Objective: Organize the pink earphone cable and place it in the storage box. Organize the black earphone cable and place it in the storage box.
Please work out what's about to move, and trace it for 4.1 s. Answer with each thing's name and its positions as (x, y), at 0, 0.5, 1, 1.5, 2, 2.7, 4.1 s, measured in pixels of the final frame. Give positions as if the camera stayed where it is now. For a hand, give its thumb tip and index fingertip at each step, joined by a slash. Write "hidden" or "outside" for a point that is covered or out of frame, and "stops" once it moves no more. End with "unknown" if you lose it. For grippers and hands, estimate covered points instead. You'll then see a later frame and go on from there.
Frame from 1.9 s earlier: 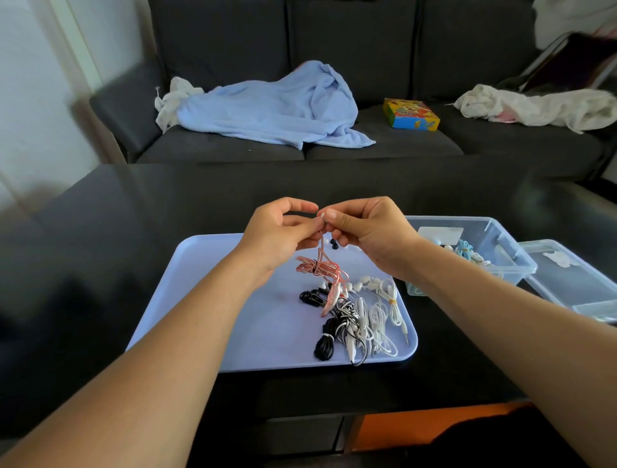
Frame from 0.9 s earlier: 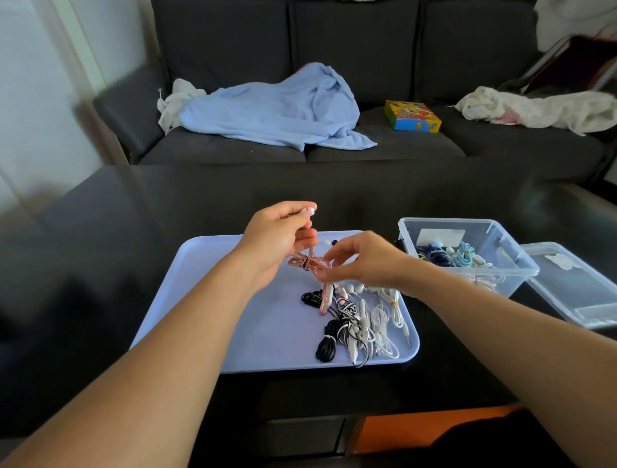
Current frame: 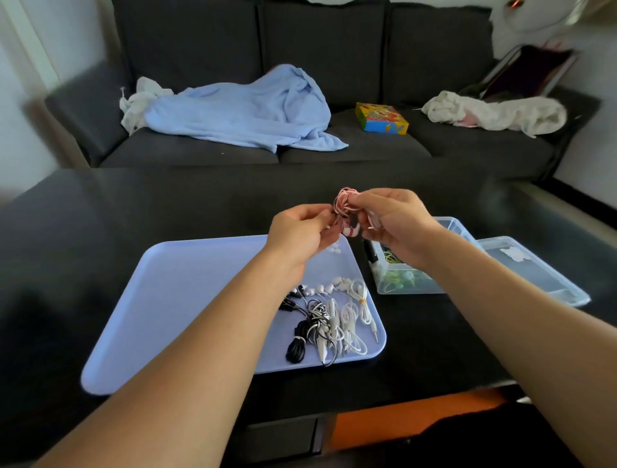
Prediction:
pink earphones: (345, 208) (427, 229) (429, 252) (431, 246) stops
black earphones: (299, 339) (299, 339) (299, 339) (299, 339) (299, 339) (299, 339) (265, 300)
left hand: (328, 215)/(337, 212) (407, 231)/(408, 220) (422, 255)/(409, 252) (426, 274)/(409, 264) (392, 240)/(390, 224) (258, 292)/(256, 303) (264, 271)/(265, 263)
right hand: (350, 199)/(347, 207) (435, 215)/(432, 224) (435, 251)/(446, 257) (425, 250)/(423, 248) (415, 226)/(416, 220) (286, 314)/(309, 294) (309, 248)/(316, 245)

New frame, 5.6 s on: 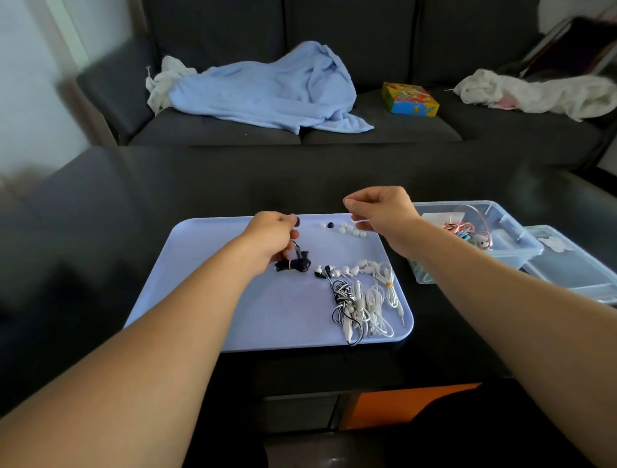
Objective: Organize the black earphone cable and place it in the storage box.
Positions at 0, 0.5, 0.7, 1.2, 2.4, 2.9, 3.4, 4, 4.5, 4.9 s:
black earphones: (293, 263) (297, 260) (297, 257) (310, 278) (301, 268) (298, 260) (300, 257) (292, 260) (291, 258) (282, 261)
left hand: (292, 217)/(300, 227) (300, 186)/(323, 201) (295, 185)/(316, 190) (303, 194)/(328, 203) (318, 183)/(332, 192) (315, 184)/(327, 187) (315, 184)/(327, 183) (323, 188)/(335, 187) (315, 186)/(319, 180) (310, 183)/(326, 196)
right hand: (349, 204)/(346, 203) (334, 196)/(330, 189) (329, 193)/(324, 183) (334, 193)/(331, 182) (340, 194)/(334, 183) (334, 189)/(331, 174) (335, 182)/(329, 174) (346, 190)/(340, 184) (334, 189)/(330, 181) (326, 190)/(328, 184)

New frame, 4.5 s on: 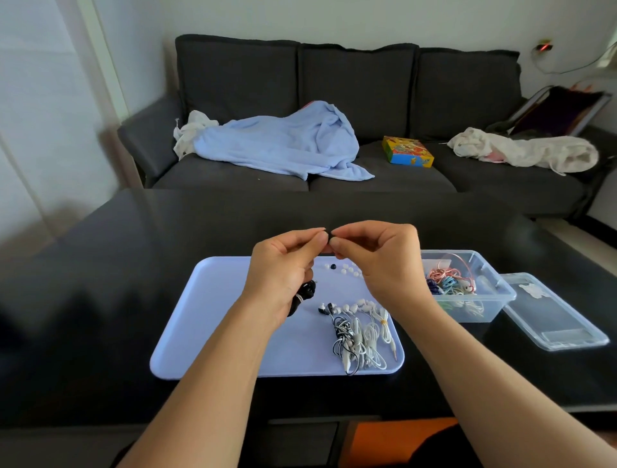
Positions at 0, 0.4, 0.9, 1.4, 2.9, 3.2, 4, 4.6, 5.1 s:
left hand: (322, 239)/(325, 233) (318, 237)/(330, 247) (326, 238)/(336, 235) (323, 241)/(335, 238) (320, 248)/(329, 243) stops
right hand: (336, 243)/(334, 236) (330, 243)/(332, 239) (337, 241)/(334, 226) (330, 241)/(321, 231) (320, 258)/(319, 238) (319, 254)/(317, 237) (327, 244)/(327, 229) (328, 244)/(330, 238) (334, 237)/(329, 238)

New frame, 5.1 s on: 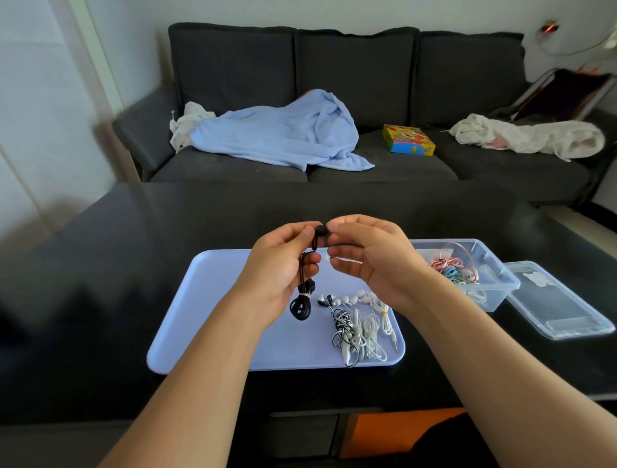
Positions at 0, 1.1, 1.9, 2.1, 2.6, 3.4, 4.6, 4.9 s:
black earphones: (303, 297) (302, 298) (294, 286) (295, 288) (299, 295) (311, 295) stops
black ear tip: hidden hidden (333, 257) (331, 259) (329, 255) (324, 243) (329, 236) (326, 234)
left hand: (310, 231)/(325, 229) (314, 231)/(321, 230) (297, 231)/(299, 225) (300, 231)/(300, 232) (304, 226)/(303, 232) (314, 229)/(317, 226) (318, 235)/(325, 229) (317, 235)/(324, 230)
right hand: (331, 227)/(326, 229) (319, 239)/(319, 235) (338, 257)/(337, 254) (336, 259)/(338, 260) (327, 233)/(331, 224) (326, 252)/(326, 244) (332, 246)/(334, 235) (330, 243)/(329, 233)

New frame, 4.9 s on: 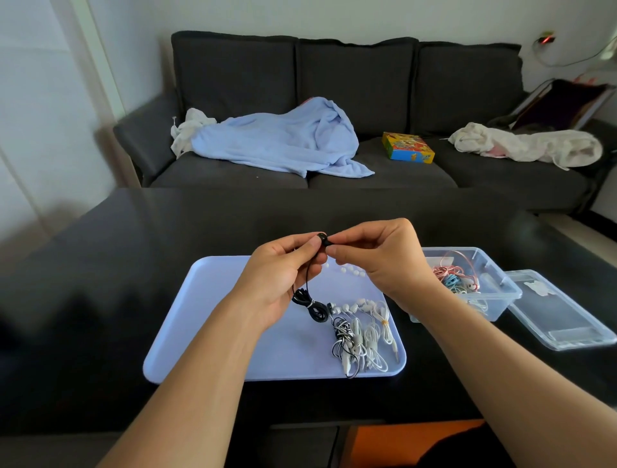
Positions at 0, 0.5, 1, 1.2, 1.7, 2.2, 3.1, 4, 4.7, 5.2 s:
black earphones: (310, 304) (310, 308) (307, 312) (310, 310) (311, 306) (310, 304) (306, 311) (303, 312) (300, 318) (310, 311)
left hand: (318, 243)/(325, 238) (323, 247)/(335, 241) (324, 251)/(337, 243) (330, 251)/(337, 251) (327, 243)/(336, 240) (327, 244)/(332, 235) (329, 257)/(333, 253) (324, 252)/(332, 257) (323, 258)/(330, 261) (322, 244)/(332, 245)
right hand: (331, 251)/(331, 241) (334, 255)/(334, 244) (341, 257)/(337, 249) (336, 251)/(338, 241) (338, 244)/(335, 237) (335, 244)/(335, 239) (337, 255)/(324, 248) (332, 250)/(322, 248) (330, 256)/(319, 247) (328, 244)/(319, 234)

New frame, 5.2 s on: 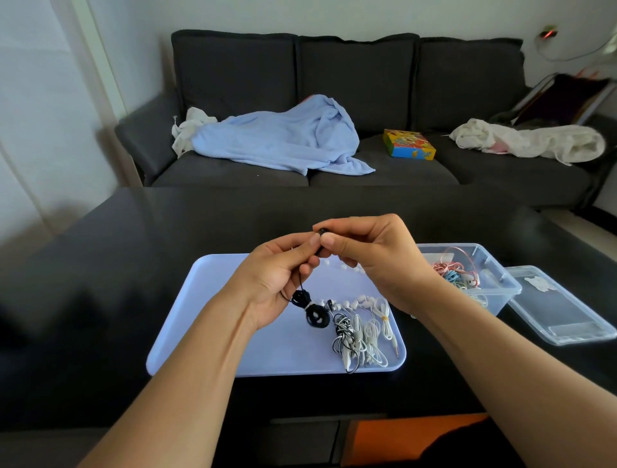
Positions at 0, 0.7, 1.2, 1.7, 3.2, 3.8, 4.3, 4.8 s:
black earphones: (309, 307) (306, 301) (310, 290) (309, 309) (314, 296) (324, 304) (363, 297) (446, 260)
black ear tip: (323, 232) (330, 233) (324, 220) (336, 237) (330, 230) (339, 236) hidden hidden
left hand: (321, 240)/(331, 241) (323, 241)/(328, 234) (317, 226)/(320, 216) (332, 247)/(337, 237) (323, 239)/(331, 222) (334, 245)/(342, 231) (355, 236)/(358, 230) (407, 229)/(412, 233)
right hand: (327, 240)/(318, 230) (332, 245)/(327, 222) (333, 225)/(325, 217) (339, 248)/(325, 235) (335, 241)/(337, 228) (347, 242)/(344, 232) (375, 240)/(367, 237) (440, 242)/(433, 248)

